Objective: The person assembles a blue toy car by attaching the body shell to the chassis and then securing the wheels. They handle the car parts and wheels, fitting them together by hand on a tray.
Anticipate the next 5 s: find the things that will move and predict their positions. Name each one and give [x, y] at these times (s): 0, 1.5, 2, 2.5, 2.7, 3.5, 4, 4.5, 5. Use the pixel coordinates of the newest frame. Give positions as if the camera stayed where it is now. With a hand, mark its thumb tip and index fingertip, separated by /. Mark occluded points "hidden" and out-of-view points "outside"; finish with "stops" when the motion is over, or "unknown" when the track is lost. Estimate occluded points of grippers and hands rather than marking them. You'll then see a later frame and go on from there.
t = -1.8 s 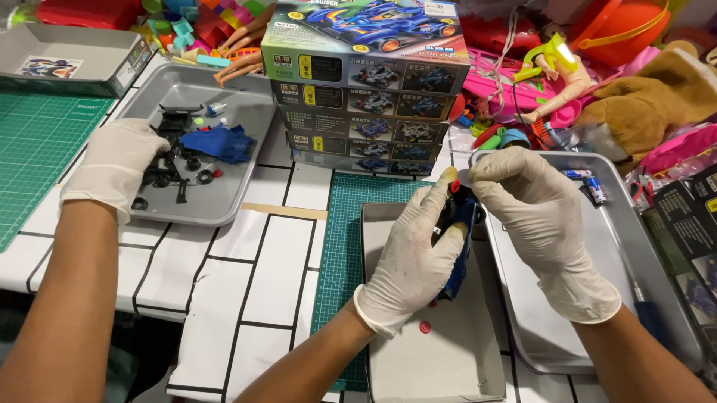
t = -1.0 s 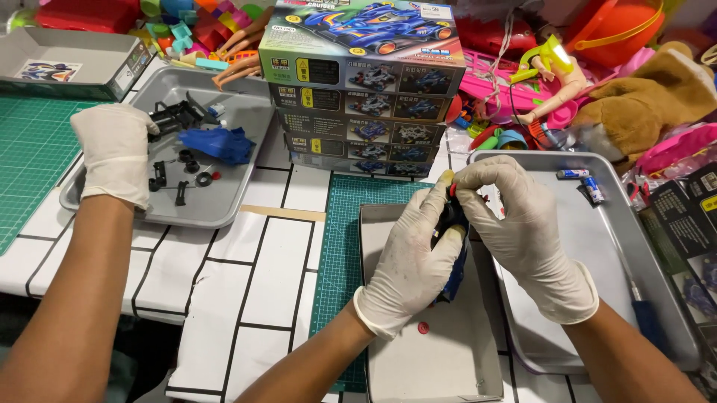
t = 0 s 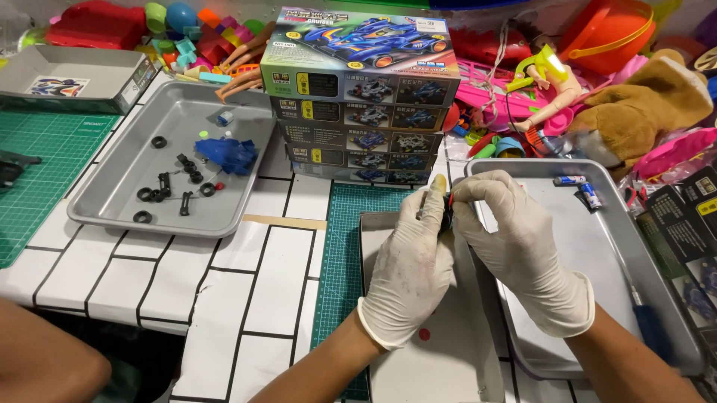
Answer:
left hand: [442, 247]/[434, 175] [448, 233]/[436, 175] [445, 240]/[433, 179] [444, 237]/[430, 174] [446, 238]/[433, 176] [448, 237]/[434, 180] [434, 263]/[440, 187] [437, 253]/[436, 180] [459, 237]/[448, 182]
right hand: [463, 199]/[460, 197] [453, 199]/[454, 197] [458, 199]/[459, 199] [453, 200]/[453, 197] [458, 199]/[457, 197] [459, 202]/[458, 195] [473, 194]/[472, 213] [460, 198]/[464, 189] [469, 195]/[464, 193]

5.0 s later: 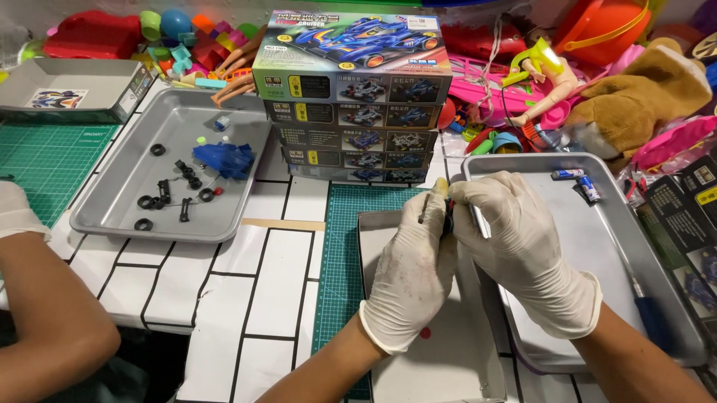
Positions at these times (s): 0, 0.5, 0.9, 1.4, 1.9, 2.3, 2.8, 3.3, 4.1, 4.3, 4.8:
blue toy car: [447, 226] [443, 222] [445, 231] [392, 207] [383, 202] [386, 200] [383, 198] [383, 195] [385, 194] [390, 198] [381, 187]
small red roller wheel: hidden [433, 308] [433, 308] [433, 308] hidden hidden hidden hidden [438, 239] [440, 245] [438, 224]
left hand: [455, 234]/[442, 180] [436, 248]/[434, 180] [455, 244]/[440, 179] [380, 179]/[364, 149] [371, 173]/[364, 161] [371, 172]/[365, 167] [364, 170]/[360, 167] [364, 171]/[360, 170] [365, 170]/[362, 165] [368, 171]/[367, 155] [372, 170]/[364, 155]
right hand: [464, 192]/[458, 190] [462, 200]/[460, 183] [464, 196]/[461, 189] [434, 317]/[449, 305] [440, 273]/[421, 286] [444, 236]/[441, 228] [440, 239]/[440, 234] [437, 245]/[428, 236] [441, 241]/[446, 229] [440, 243]/[446, 232] [448, 219]/[431, 215]

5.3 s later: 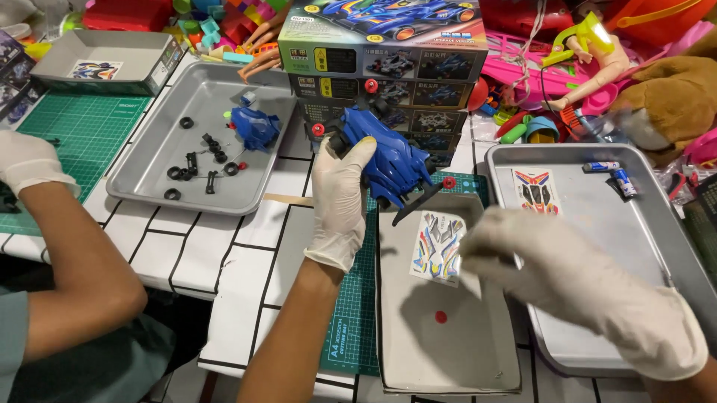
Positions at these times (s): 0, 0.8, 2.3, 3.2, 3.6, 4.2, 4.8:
blue toy car: [387, 157] [412, 160] [412, 160] [390, 153] [381, 151] [392, 154] [394, 159]
shallow cardboard box tray: [444, 293] [444, 293] [444, 293] [444, 293] [431, 284] [429, 288] [436, 295]
small red roller wheel: [448, 182] [477, 160] [481, 153] [454, 149] [444, 147] [444, 157] [438, 164]
small red roller wheel: [440, 317] hidden [453, 217] [429, 205] [420, 200] [419, 206] [411, 210]
left hand: [370, 140]/[364, 126] [397, 146]/[392, 138] [396, 143]/[391, 144] [378, 140]/[378, 140] [378, 140]/[372, 135] [391, 145]/[387, 144] [397, 149]/[394, 143]
right hand: [467, 268]/[466, 262] [486, 225]/[474, 218] [461, 229]/[459, 195] [514, 368]/[477, 353] [508, 370]/[481, 378] [479, 300]/[493, 324] [488, 330]/[498, 343]

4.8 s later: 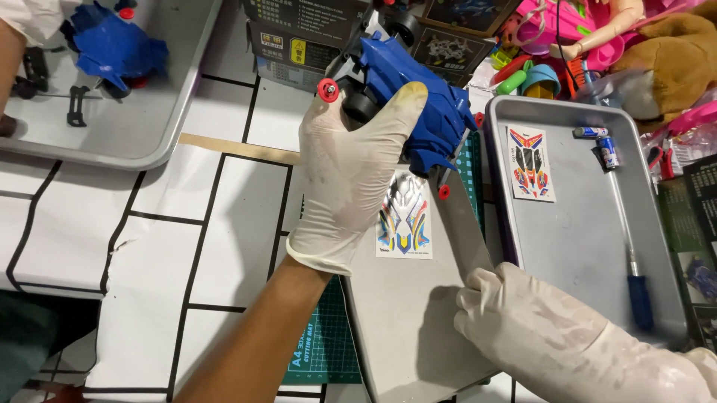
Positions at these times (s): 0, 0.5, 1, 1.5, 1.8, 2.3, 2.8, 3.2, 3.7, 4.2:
blue toy car: [409, 103] [413, 112] [419, 122] [447, 133] [457, 131] [459, 134] [452, 146] [457, 158] [462, 152] [453, 131]
shallow cardboard box tray: [417, 274] [418, 277] [423, 283] [440, 281] stops
small red roller wheel: [478, 119] [475, 128] [475, 145] [524, 163] [536, 164] [529, 175] [522, 186] [525, 180] [530, 171] [535, 161]
small red roller wheel: [444, 193] [440, 198] [440, 206] [469, 224] [476, 223] [474, 233] [449, 233] [447, 249] [457, 246] [468, 228]
left hand: [420, 87]/[410, 76] [421, 92]/[416, 85] [429, 103]/[421, 97] [451, 103]/[446, 116] [459, 114]/[456, 105] [484, 147]/[477, 146] [491, 143]/[482, 124] [506, 179]/[480, 191] [555, 158]/[468, 157] [506, 111]/[470, 117]
right hand: [468, 310]/[476, 322] [505, 276]/[518, 271] [501, 298]/[506, 308] [549, 196]/[564, 195] [541, 162]/[545, 170] [525, 184]/[528, 182] [548, 161]/[553, 162] [513, 174]/[524, 167] [511, 177]/[522, 170] [522, 169]/[529, 166]

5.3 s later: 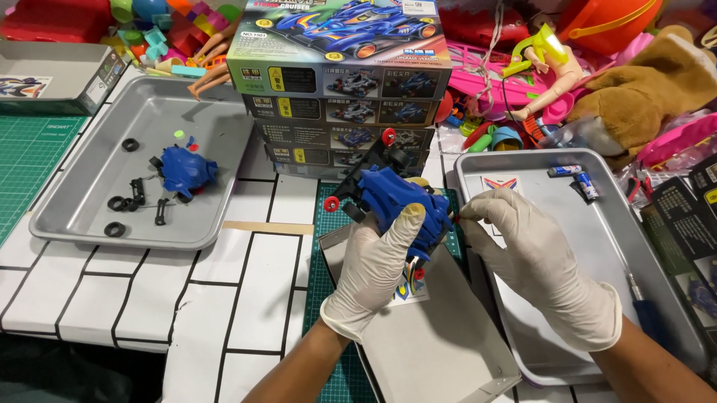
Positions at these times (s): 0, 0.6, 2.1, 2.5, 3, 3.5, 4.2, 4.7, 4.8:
blue toy car: [398, 204] [400, 204] [406, 208] [401, 202] [405, 208] [402, 203] [382, 190] stops
shallow cardboard box tray: [419, 316] [419, 316] [419, 316] [419, 316] [419, 316] [419, 316] [419, 316] [401, 318] [413, 322]
small red roller wheel: [455, 218] [455, 217] [456, 220] [455, 218] [456, 222] [456, 227] [425, 216] hidden hidden
small red roller wheel: [419, 274] [419, 274] [419, 276] [416, 273] [420, 281] [415, 280] [394, 263] hidden hidden
left hand: [443, 191]/[424, 189] [440, 197]/[425, 194] [425, 213]/[423, 190] [420, 208]/[421, 185] [423, 211]/[429, 193] [420, 208]/[423, 191] [395, 186]/[410, 193] [402, 198]/[411, 202] [398, 199]/[410, 193]
right hand: [463, 219]/[465, 214] [467, 219]/[464, 216] [467, 223]/[467, 215] [475, 220]/[472, 209] [473, 222]/[464, 214] [471, 227]/[458, 209] [495, 341]/[482, 325] [541, 296]/[452, 328] [485, 323]/[473, 344]

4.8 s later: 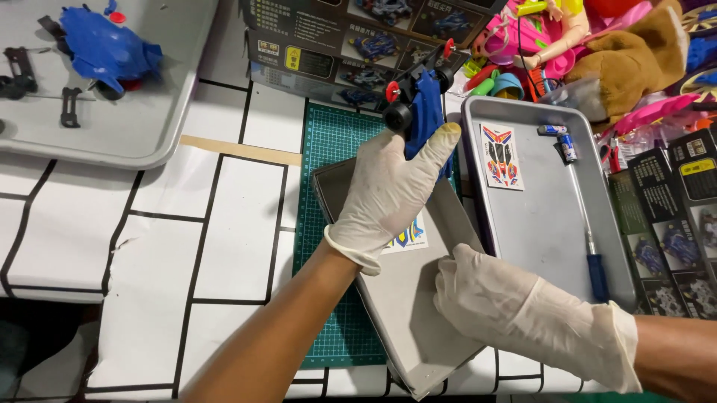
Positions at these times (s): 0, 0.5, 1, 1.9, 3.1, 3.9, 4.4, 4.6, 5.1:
small red roller wheel: hidden hidden hidden [426, 202] [459, 188] [461, 186] stops
left hand: [453, 129]/[444, 126] [454, 130]/[442, 123] [454, 131]/[442, 126] [445, 122]/[410, 162] [465, 129]/[442, 108] [477, 142]/[452, 107] [475, 139]/[443, 98] [474, 135]/[438, 94] [477, 139]/[444, 101]
right hand: [482, 271]/[473, 291] [465, 283]/[481, 287] [469, 267]/[478, 272] [460, 256]/[470, 277] [462, 195]/[465, 183] [452, 197]/[458, 183] [463, 198]/[461, 184] [466, 197]/[465, 184] [458, 198]/[464, 186]

